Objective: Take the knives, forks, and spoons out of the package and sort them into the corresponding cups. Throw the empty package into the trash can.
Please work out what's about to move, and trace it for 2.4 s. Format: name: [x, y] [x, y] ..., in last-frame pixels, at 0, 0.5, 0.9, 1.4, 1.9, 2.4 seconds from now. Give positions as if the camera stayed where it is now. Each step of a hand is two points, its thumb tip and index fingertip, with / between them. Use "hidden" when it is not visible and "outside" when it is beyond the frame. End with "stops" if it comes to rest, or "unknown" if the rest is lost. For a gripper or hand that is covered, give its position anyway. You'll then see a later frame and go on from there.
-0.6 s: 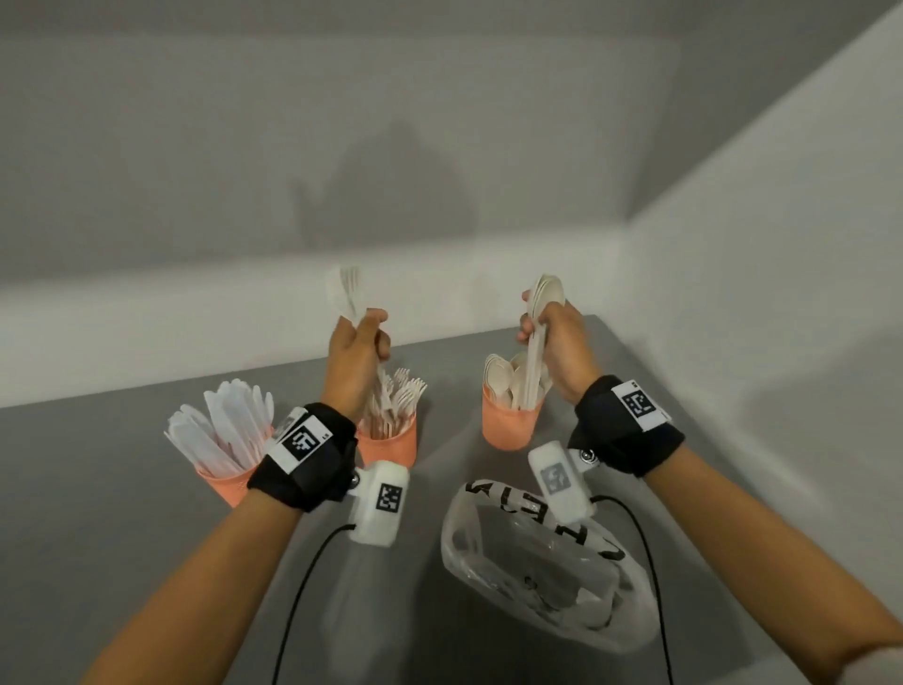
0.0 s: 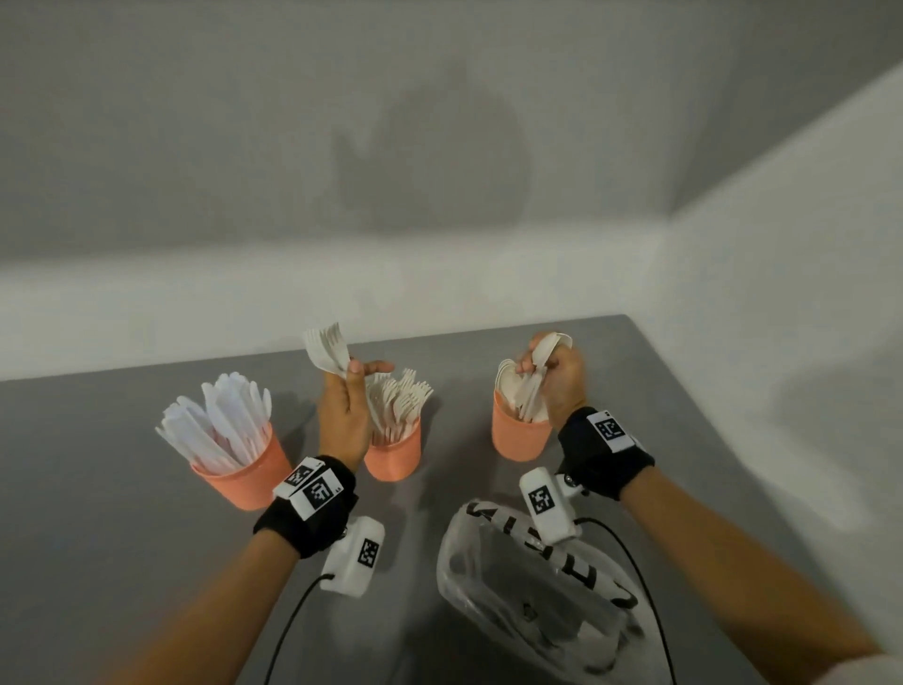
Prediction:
bunch of white plastic forks: [336, 362] [369, 395] [379, 402] hidden hidden hidden
bunch of white plastic spoons: [538, 373] [520, 393] [507, 383] hidden hidden hidden
left hand: [352, 357]/[378, 362] [379, 392]/[372, 391] [387, 397]/[378, 373] [407, 391]/[384, 363] [429, 398]/[396, 363] [425, 406]/[398, 352]
right hand: [539, 359]/[532, 352] [535, 382]/[521, 369] [508, 369]/[495, 361] [511, 381]/[508, 346] [501, 383]/[503, 352] [471, 374]/[506, 319]

